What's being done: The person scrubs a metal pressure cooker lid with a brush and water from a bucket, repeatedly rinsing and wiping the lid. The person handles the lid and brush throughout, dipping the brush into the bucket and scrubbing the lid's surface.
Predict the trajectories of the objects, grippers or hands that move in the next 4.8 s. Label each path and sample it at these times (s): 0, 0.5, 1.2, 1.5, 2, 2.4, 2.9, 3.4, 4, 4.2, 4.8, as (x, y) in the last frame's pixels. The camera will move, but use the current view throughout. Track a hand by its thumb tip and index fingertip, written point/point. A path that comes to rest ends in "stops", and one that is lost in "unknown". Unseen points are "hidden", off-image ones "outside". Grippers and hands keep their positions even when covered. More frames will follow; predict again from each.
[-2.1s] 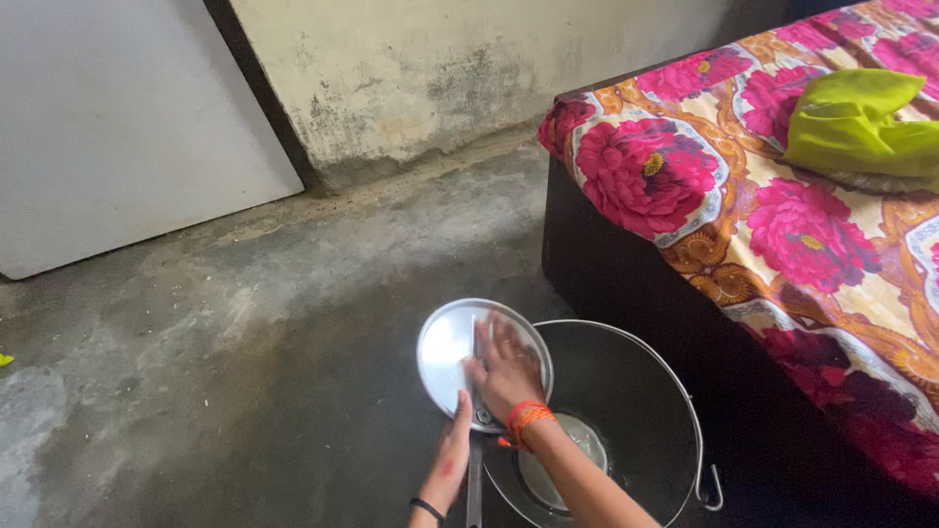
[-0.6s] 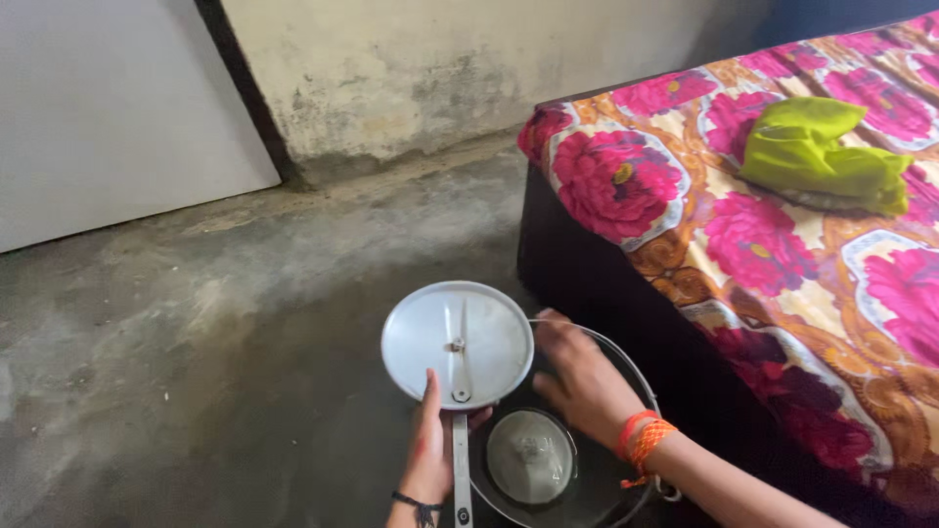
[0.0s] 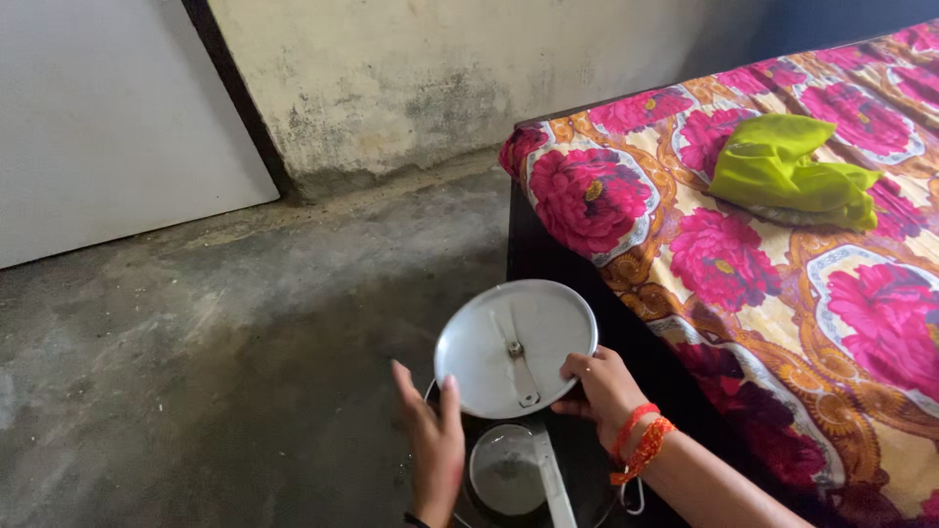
metal pressure cooker lid with long handle: (516, 349) (549, 336) (538, 338) (539, 336) (548, 306) (577, 290) (570, 308) (557, 304) (563, 291) stops
left hand: (446, 376)/(395, 365) (571, 398)/(544, 351) (585, 333)/(551, 256) (537, 293)/(463, 272) (558, 309)/(521, 250) (623, 376)/(597, 329) (521, 315)/(515, 290) (571, 327)/(592, 308) (605, 315)/(607, 273) (661, 324)/(674, 300) (510, 256)/(513, 282)
right hand: (566, 366)/(562, 364) (608, 341)/(598, 341) (597, 371)/(582, 341) (588, 370)/(576, 344) (598, 343)/(587, 320) (623, 322)/(615, 313) (613, 336)/(602, 330) (611, 333)/(599, 329) (615, 316)/(602, 296) (625, 302)/(597, 297) (609, 320)/(602, 305)

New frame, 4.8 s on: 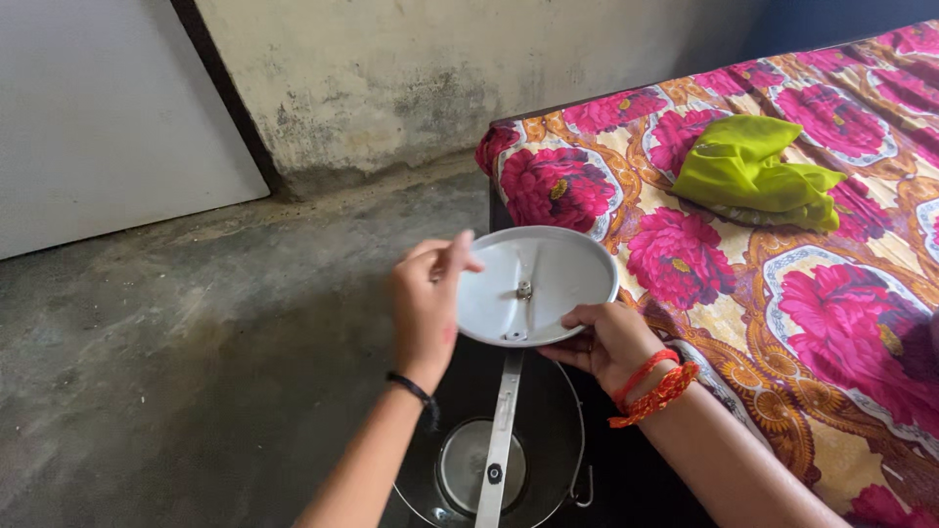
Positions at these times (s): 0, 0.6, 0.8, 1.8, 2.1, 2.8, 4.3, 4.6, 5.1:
metal pressure cooker lid with long handle: (530, 287) (536, 266) (503, 269) (484, 318) (477, 327) (472, 337) (480, 315) (493, 327) (505, 300)
small metal pressure cooker whistle weight: hidden hidden (564, 274) (485, 280) (487, 283) (457, 286) (844, 307) stops
left hand: (464, 248)/(470, 274) (510, 380)/(511, 395) (497, 394)/(510, 412) (491, 348)/(460, 286) (471, 324)/(461, 260) (469, 286)/(458, 264) (512, 237)/(469, 198) (496, 332)/(469, 259) (488, 304)/(441, 257)
right hand: (567, 315)/(563, 300) (554, 289)/(552, 280) (537, 294)/(543, 287) (499, 343)/(514, 326) (503, 348)/(517, 333) (492, 361)/(492, 325) (507, 328)/(511, 306) (503, 345)/(505, 310) (522, 327)/(525, 298)

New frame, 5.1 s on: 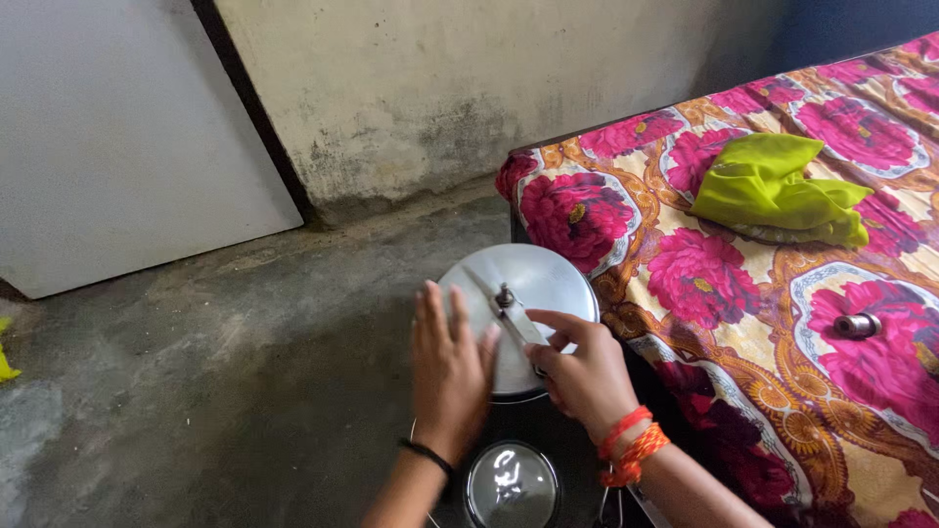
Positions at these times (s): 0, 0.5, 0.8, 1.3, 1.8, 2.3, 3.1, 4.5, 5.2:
metal pressure cooker lid with long handle: (514, 323) (516, 324) (528, 316) (506, 328) (499, 323) (488, 325) (483, 338) (471, 338) (459, 347)
black rubber gasket ring: hidden hidden hidden hidden (499, 323) (488, 327) (483, 340) (472, 336) (462, 344)
left hand: (497, 327)/(451, 283) (492, 313)/(480, 279) (532, 393)/(498, 331) (443, 302)/(429, 298) (411, 299)/(416, 300) (395, 297)/(406, 292) (395, 311)/(403, 305) (386, 299)/(395, 294) (398, 290)/(406, 276)
right hand: (531, 349)/(533, 321) (541, 344)/(542, 316) (547, 342)/(549, 314) (521, 357)/(523, 328) (512, 365)/(508, 323) (501, 365)/(496, 323) (500, 375)/(494, 336) (484, 387)/(472, 345) (474, 396)/(460, 359)

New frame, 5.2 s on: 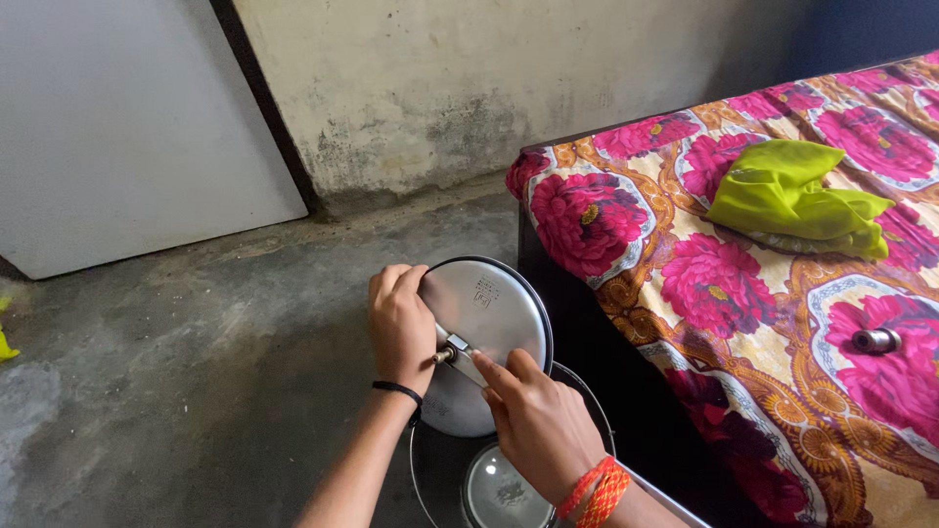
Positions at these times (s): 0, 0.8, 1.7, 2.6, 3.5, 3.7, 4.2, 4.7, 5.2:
metal pressure cooker lid with long handle: (474, 345) (466, 355) (487, 335) (483, 347) (500, 299) (499, 311) (435, 309) (394, 313) (439, 309)
black rubber gasket ring: (477, 342) (468, 352) (489, 332) (486, 345) (514, 324) (521, 340) (486, 322) (542, 268) (605, 312)
left hand: (412, 284)/(421, 269) (387, 289)/(401, 284) (423, 284)/(432, 261) (403, 285)/(410, 286) (439, 287)/(453, 283) (439, 294)/(449, 290) (377, 313)/(403, 305) (319, 317)/(338, 312) (389, 315)/(384, 302)
right hand: (490, 395)/(476, 357) (485, 408)/(468, 366) (504, 381)/(488, 343) (500, 405)/(479, 361) (557, 316)/(552, 294) (563, 320)/(559, 284) (485, 389)/(477, 325) (624, 253)/(618, 248) (584, 254)/(556, 280)

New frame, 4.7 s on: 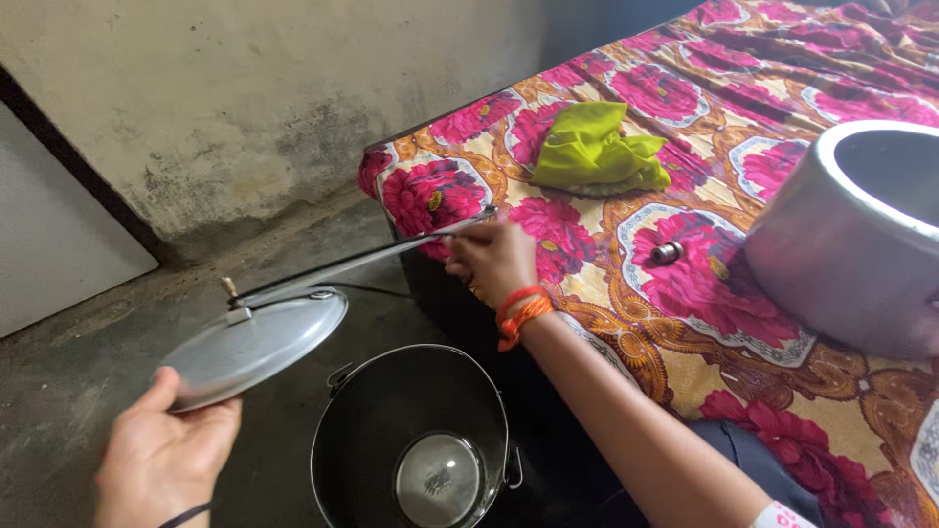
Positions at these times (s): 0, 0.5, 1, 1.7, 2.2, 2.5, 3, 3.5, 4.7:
metal pressure cooker lid with long handle: (254, 346) (285, 331) (123, 331) (214, 328) (336, 256) (345, 250) (357, 270) (332, 346) (311, 451)
black rubber gasket ring: (359, 268) (401, 297) (542, 174) (661, 220) stops
left hand: (158, 373)/(187, 362) (219, 352)/(224, 339) (21, 371)/(40, 344) (107, 350)/(137, 334) (266, 279)/(216, 255) (469, 356)/(425, 297) (412, 332)/(367, 275) (271, 407)/(256, 349) (233, 482)/(271, 470)
right hand: (454, 236)/(451, 233) (398, 247)/(384, 276) (612, 153)/(593, 148) (397, 286)/(408, 273) (432, 294)/(448, 287) (430, 292)/(445, 309) (425, 307)/(429, 319) (408, 359)/(412, 371) (341, 398)/(330, 350)

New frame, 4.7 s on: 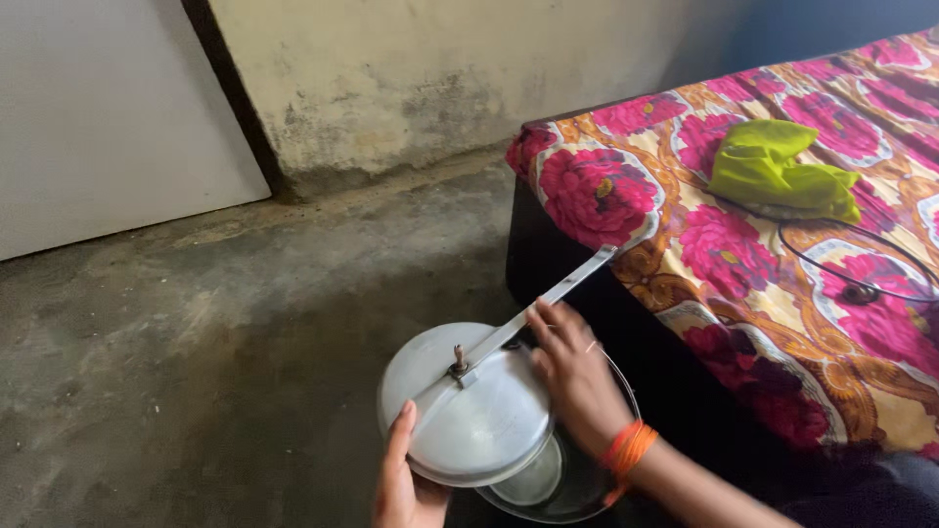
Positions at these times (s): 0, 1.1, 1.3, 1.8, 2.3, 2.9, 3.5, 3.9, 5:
metal pressure cooker lid with long handle: (467, 403) (443, 388) (446, 386) (457, 384) (444, 415) (509, 306) (516, 287) (521, 258) (532, 268)
left hand: (405, 415)/(420, 412) (402, 406)/(419, 389) (415, 407)/(424, 386) (377, 373)/(392, 359) (397, 373)/(404, 368) (459, 245)/(444, 230) (468, 270)/(453, 269) (459, 228)/(455, 266) (491, 257)/(484, 222)
right hand: (533, 358)/(530, 311) (506, 387)/(537, 356) (480, 410)/(509, 382) (514, 377)/(502, 324) (564, 362)/(552, 273) (568, 317)/(597, 311) (564, 299)/(588, 311) (576, 289)/(583, 302) (597, 290)/(604, 304)

